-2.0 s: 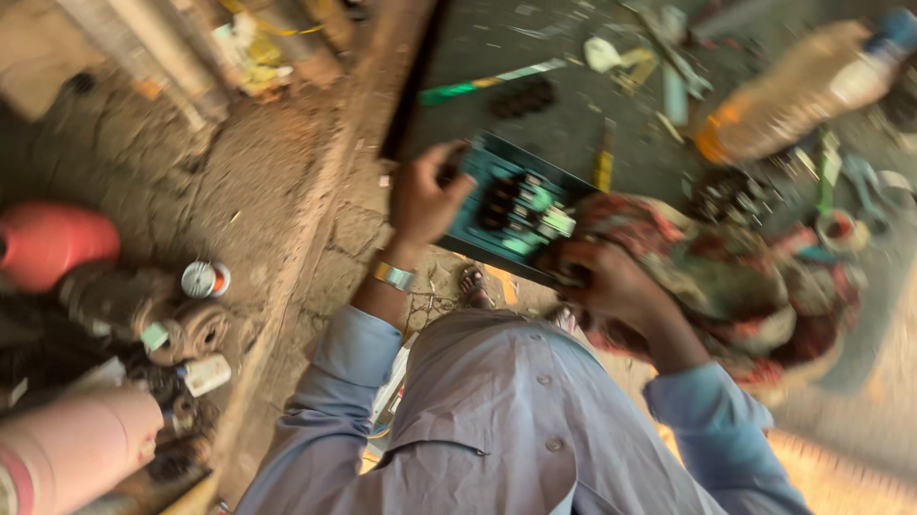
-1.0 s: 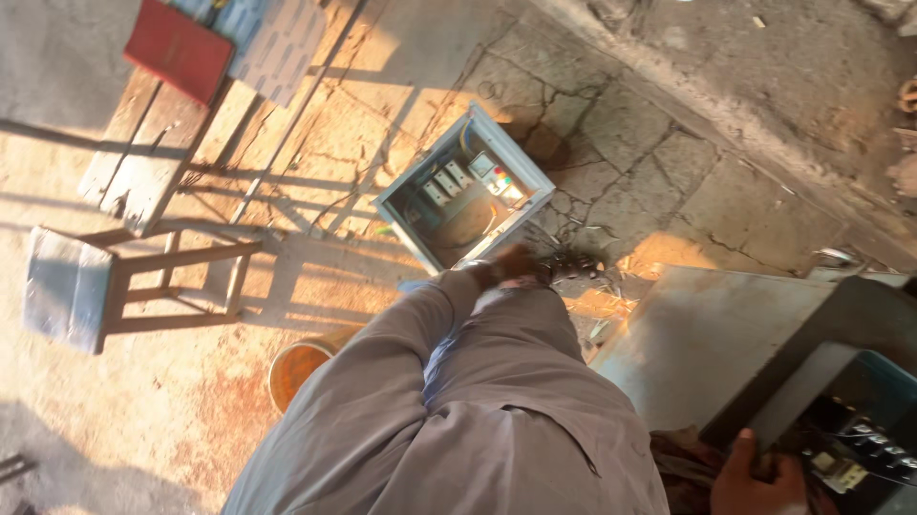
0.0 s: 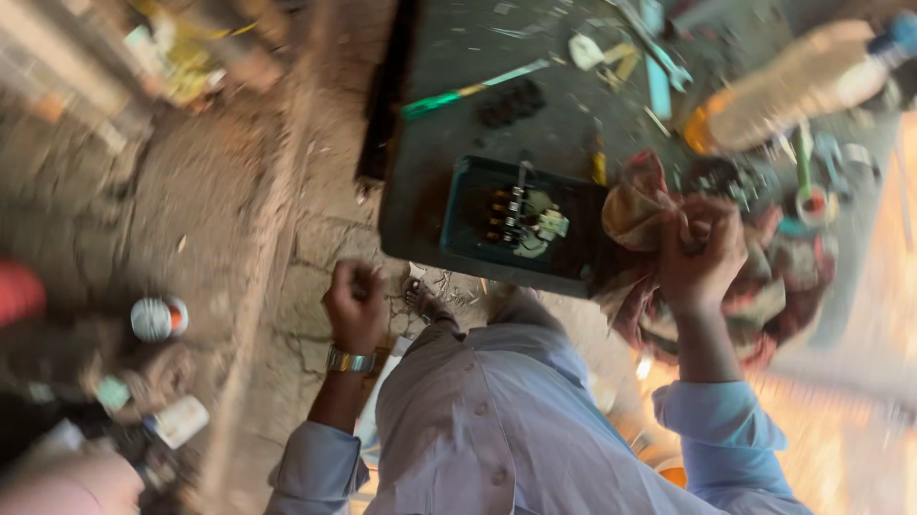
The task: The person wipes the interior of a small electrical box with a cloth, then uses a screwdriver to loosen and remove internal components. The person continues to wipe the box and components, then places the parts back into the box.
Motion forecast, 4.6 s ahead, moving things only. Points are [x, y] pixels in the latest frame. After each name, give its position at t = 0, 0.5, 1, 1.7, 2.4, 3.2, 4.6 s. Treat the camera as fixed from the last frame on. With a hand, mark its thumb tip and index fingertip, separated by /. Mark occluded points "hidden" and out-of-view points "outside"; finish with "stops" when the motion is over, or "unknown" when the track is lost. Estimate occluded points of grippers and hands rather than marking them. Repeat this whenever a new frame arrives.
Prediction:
dark open electrical box: [521, 225] [531, 213] [526, 223] [511, 210] [525, 190] [526, 224] [574, 213]
red and olive patterned cloth: [716, 272] [707, 247] [776, 280] [774, 252] [769, 305] stops
black contactor block with metal terminals: [728, 182] [728, 182] [728, 182] [728, 182] [728, 182] [741, 220] [658, 214]
left hand: [383, 269]/[371, 268] [486, 214]/[472, 169] [477, 205]/[468, 161] [464, 162]/[478, 118] [478, 147]/[474, 115] [515, 151]/[524, 137] [586, 143]/[606, 112]
right hand: [665, 212]/[685, 204] [720, 260]/[818, 235] outside [904, 239]/outside [835, 371]/[892, 357] [784, 255]/[834, 199] [833, 161]/[860, 143]

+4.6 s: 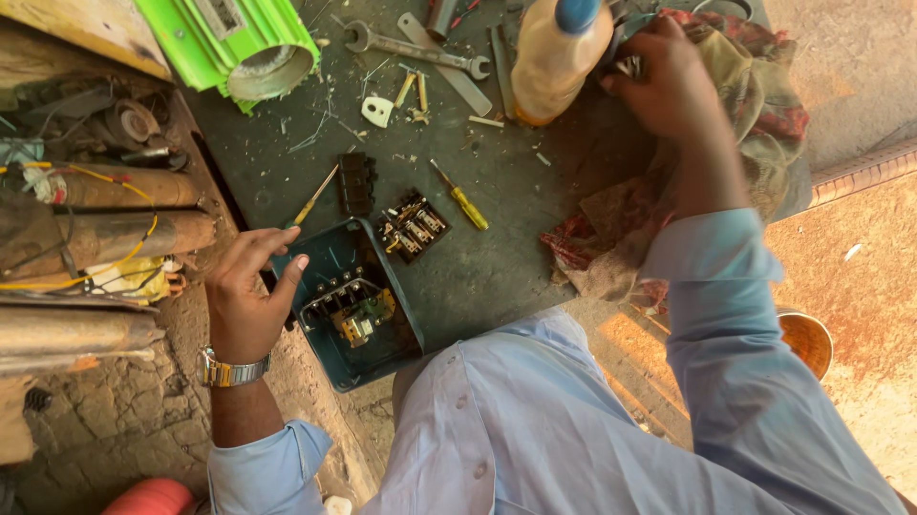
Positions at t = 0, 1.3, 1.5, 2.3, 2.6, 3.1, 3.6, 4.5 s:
dark open electrical box: [348, 303] [225, 345] [225, 345] [407, 261] [425, 272] [440, 241] [426, 195] [426, 195]
black contactor block with metal terminals: [411, 226] [411, 226] [411, 226] [411, 226] [411, 226] [411, 226] [411, 226] [473, 158]
black relay with pale green lever: [628, 66] [462, 300] [469, 272] [573, 242] stops
left hand: [301, 259]/[293, 231] outside outside outside [272, 314]/[275, 296] [380, 210]/[396, 166] [400, 208]/[393, 198] [427, 110]/[491, 122]
right hand: [608, 80]/[620, 48] [432, 286]/[449, 281] [433, 277]/[451, 277] [483, 279]/[504, 281] [481, 294]/[491, 298] [465, 293]/[477, 292] [519, 314]/[519, 301] [430, 204]/[513, 138]

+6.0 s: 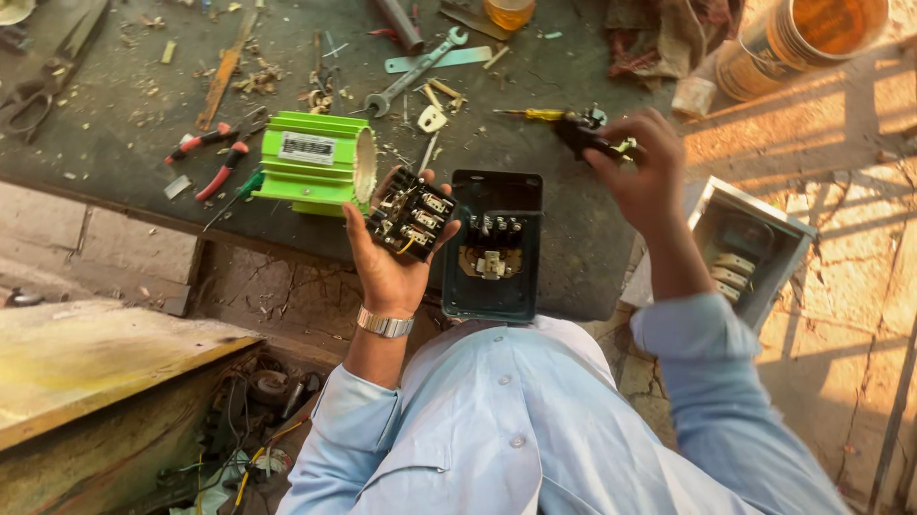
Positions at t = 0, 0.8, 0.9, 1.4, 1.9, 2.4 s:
black contactor block with metal terminals: [411, 215] [371, 238] [364, 241] [372, 236] [385, 248] [395, 264]
black ribbed plastic cover: [580, 137] [527, 230] stops
small metal screw: [552, 34] [523, 27] [524, 24] [526, 9] [505, 123] [486, 228]
left hand: [341, 206]/[395, 168] [294, 226]/[351, 179] [281, 231]/[338, 183] [284, 235]/[338, 182] [288, 231]/[355, 193] [277, 245]/[355, 207]
right hand: [589, 159]/[602, 143] [529, 30]/[526, 18] [530, 28]/[530, 18] [541, 27]/[540, 17] [520, 201]/[524, 195] [526, 232]/[535, 206]

